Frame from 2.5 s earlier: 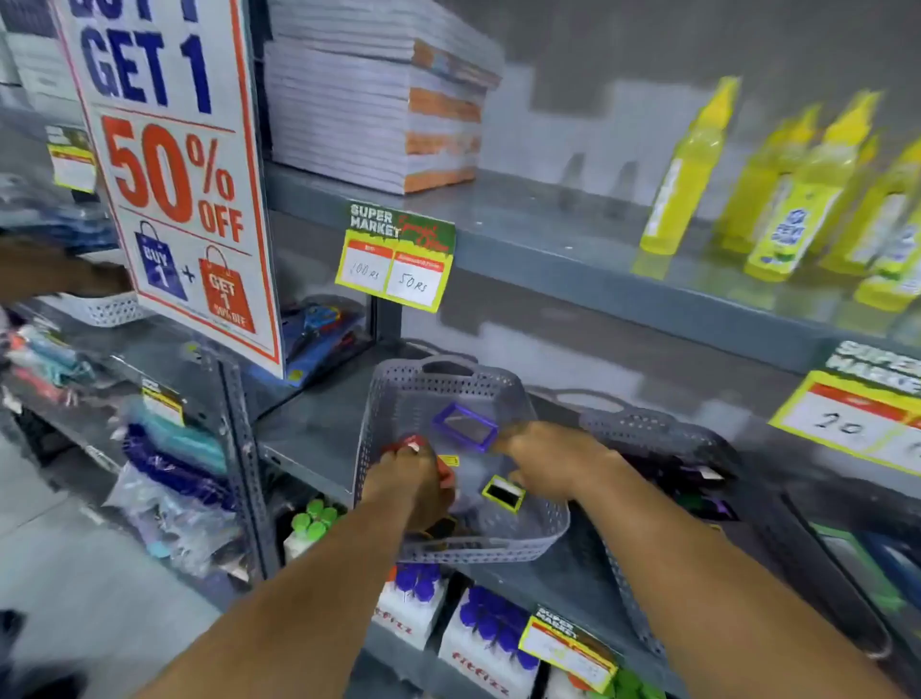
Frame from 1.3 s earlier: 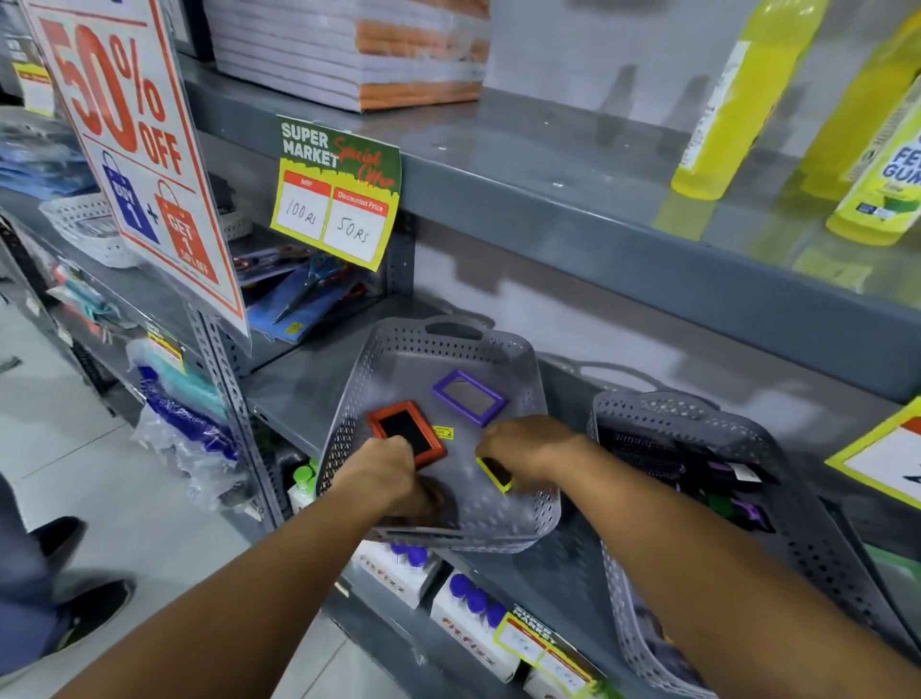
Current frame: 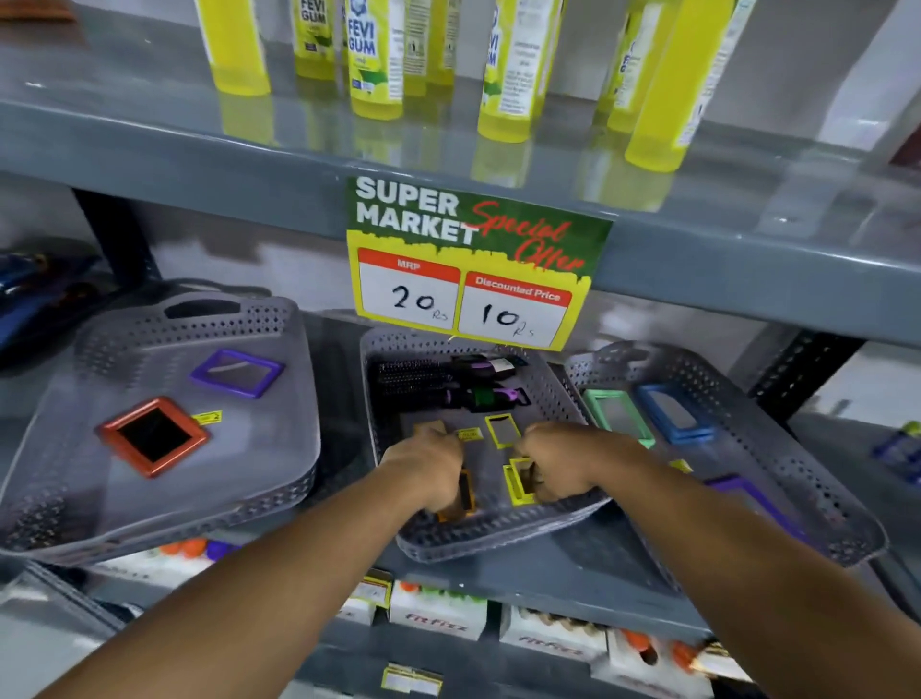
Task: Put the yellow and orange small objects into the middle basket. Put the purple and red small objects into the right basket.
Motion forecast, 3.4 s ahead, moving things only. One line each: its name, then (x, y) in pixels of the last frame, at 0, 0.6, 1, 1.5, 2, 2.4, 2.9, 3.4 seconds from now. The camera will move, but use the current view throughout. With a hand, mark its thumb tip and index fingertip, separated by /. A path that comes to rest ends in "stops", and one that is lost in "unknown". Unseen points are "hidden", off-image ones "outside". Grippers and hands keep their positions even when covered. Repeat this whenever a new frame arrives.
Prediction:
red-framed mirror: (153, 435) (153, 435) (153, 435) (153, 435) (153, 435) (153, 435) (153, 435) (183, 450)
left hand: (435, 485)/(440, 477) (447, 499)/(463, 482) (448, 502)/(454, 498) (446, 504)/(455, 491) (449, 506)/(457, 486) (448, 510)/(459, 486) (322, 384)/(309, 345) (186, 408)/(120, 381)
right hand: (544, 495)/(541, 471) (538, 505)/(495, 472) (545, 498)/(498, 485) (542, 497)/(503, 488) (537, 498)/(503, 490) (539, 494)/(496, 485) (469, 365)/(466, 348) (266, 365)/(246, 329)

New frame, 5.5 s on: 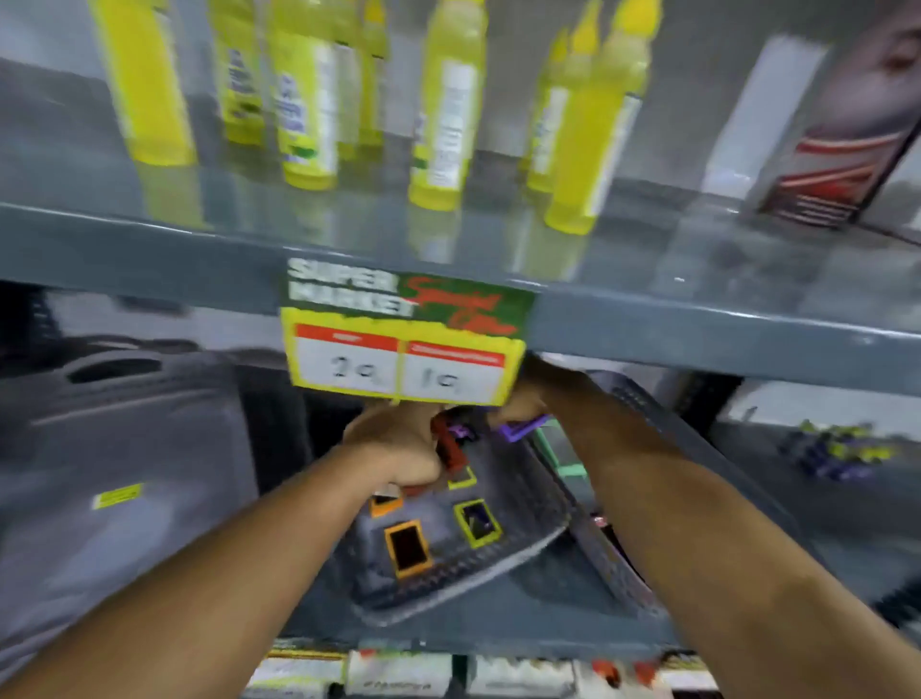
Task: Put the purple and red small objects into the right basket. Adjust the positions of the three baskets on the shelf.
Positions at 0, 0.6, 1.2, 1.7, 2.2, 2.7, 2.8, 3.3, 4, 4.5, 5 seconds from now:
purple-framed mirror: (524, 425) (702, 517) (696, 528) (696, 533) (696, 533) (696, 533) (696, 532) (704, 527) (700, 535) stops
red-framed mirror: (448, 447) (650, 563) (652, 574) (653, 573) (654, 574) (652, 574) (653, 574) (659, 570) (619, 531) stops
left hand: (436, 476)/(431, 444) (678, 576)/(647, 512) (673, 591)/(639, 521) (655, 589)/(629, 519) (648, 590)/(636, 513) (644, 589)/(634, 519) (644, 588)/(637, 519) (667, 595)/(640, 507) (541, 467)/(529, 447) (552, 453)/(530, 433) (546, 437)/(538, 406)
right hand: (495, 426)/(490, 402) (711, 536)/(662, 473) (698, 552)/(662, 491) (675, 539)/(655, 495) (671, 534)/(656, 494) (675, 534)/(659, 497) (676, 536)/(660, 500) (671, 514)/(665, 472) (738, 494)/(729, 474) (759, 516)/(747, 484) (773, 549)/(768, 526)

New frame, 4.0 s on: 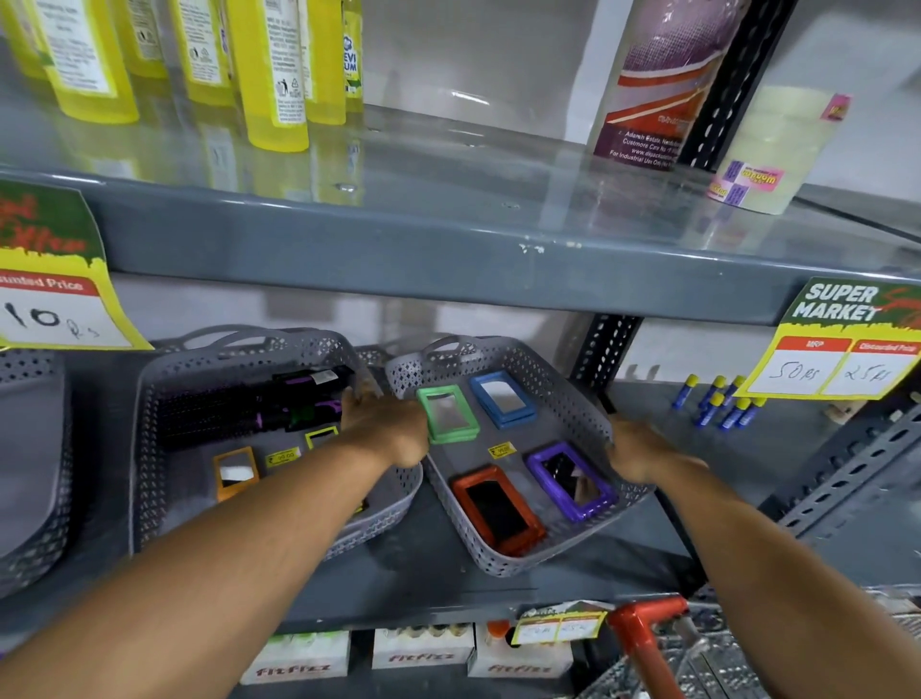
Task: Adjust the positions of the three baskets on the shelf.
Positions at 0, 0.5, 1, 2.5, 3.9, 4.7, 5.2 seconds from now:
wide gray perforated basket: (29, 461) (29, 461) (29, 461) (29, 461) (72, 498) (89, 477) (95, 470)
gray basket with hairbrushes: (266, 454) (266, 454) (266, 454) (270, 466) (290, 452) stops
gray basket with green and blue mirrors: (507, 448) (509, 449) (511, 450) (557, 450) stops
left hand: (398, 434)/(393, 416) (417, 420)/(403, 401) (419, 404)/(418, 374) (200, 407)/(167, 379) outside outside outside
right hand: (608, 447)/(605, 429) (625, 466)/(620, 437) (629, 496)/(629, 476) (379, 428)/(381, 376) (45, 429)/(94, 382) (16, 438)/(90, 395) (15, 436)/(88, 395)

